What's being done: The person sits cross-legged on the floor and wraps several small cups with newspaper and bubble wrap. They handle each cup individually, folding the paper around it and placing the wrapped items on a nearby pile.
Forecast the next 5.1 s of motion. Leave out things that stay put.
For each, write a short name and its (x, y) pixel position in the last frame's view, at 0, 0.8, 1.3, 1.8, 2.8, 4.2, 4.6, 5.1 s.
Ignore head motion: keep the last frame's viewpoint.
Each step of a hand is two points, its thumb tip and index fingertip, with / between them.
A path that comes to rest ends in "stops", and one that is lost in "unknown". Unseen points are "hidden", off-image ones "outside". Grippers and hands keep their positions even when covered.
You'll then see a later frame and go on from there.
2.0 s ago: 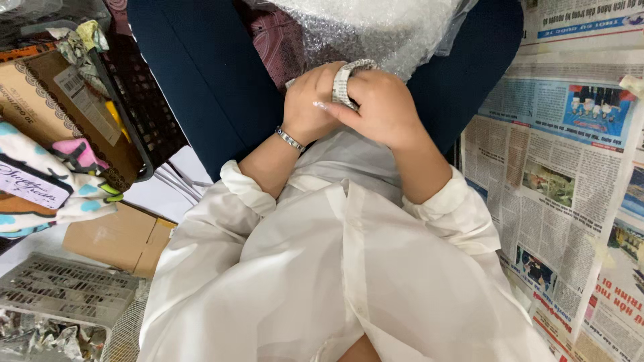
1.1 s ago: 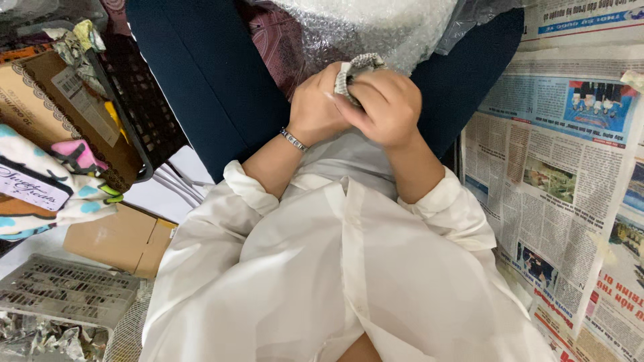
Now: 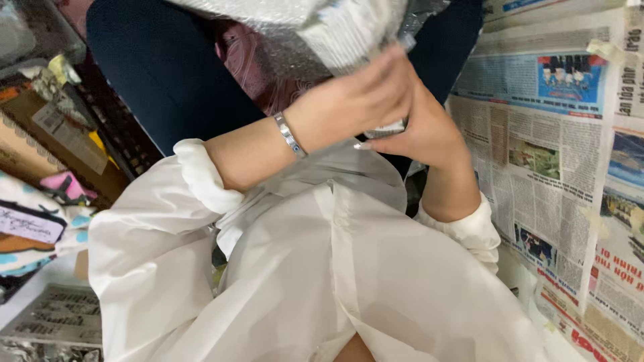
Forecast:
newspaper-wrapped tall glass: (360, 55) (449, 103) (432, 107) (431, 108) (425, 102) (422, 95) (415, 105) (430, 96)
left hand: (376, 98)/(399, 77) (385, 96)/outside (420, 147)/(449, 72) (422, 131)/(438, 70) (410, 136)/(434, 63) (402, 110)/(425, 55) (427, 120)/(431, 70) (433, 96)/(433, 61)
right hand: (367, 146)/(394, 57) (398, 108)/(442, 44) (405, 124)/(449, 40) (425, 157)/(489, 66) (445, 92)/(445, 69) (441, 92)/(465, 47) (417, 100)/(422, 66) (418, 85)/(431, 54)

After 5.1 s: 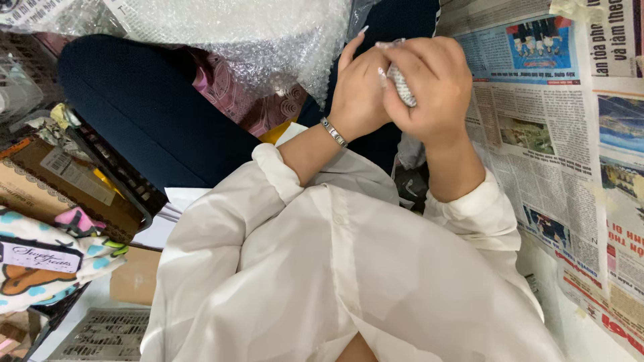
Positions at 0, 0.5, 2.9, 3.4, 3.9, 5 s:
right hand: (383, 78)/(387, 46) (398, 69)/(406, 41) (315, 41)/(297, 40) (305, 47)/(288, 43) (302, 53)/(289, 52) (287, 85)/(283, 78)

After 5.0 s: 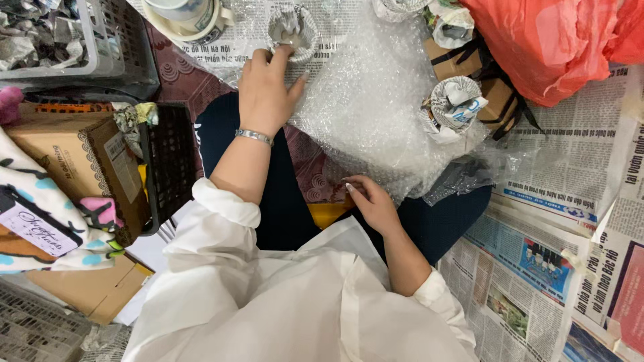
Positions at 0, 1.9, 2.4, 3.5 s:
clear tall glass: hidden hidden (128, 88) (374, 97)
right hand: (350, 189)/(347, 180) (348, 192)/(346, 183) (346, 202)/(343, 188) (370, 132)/(404, 102)

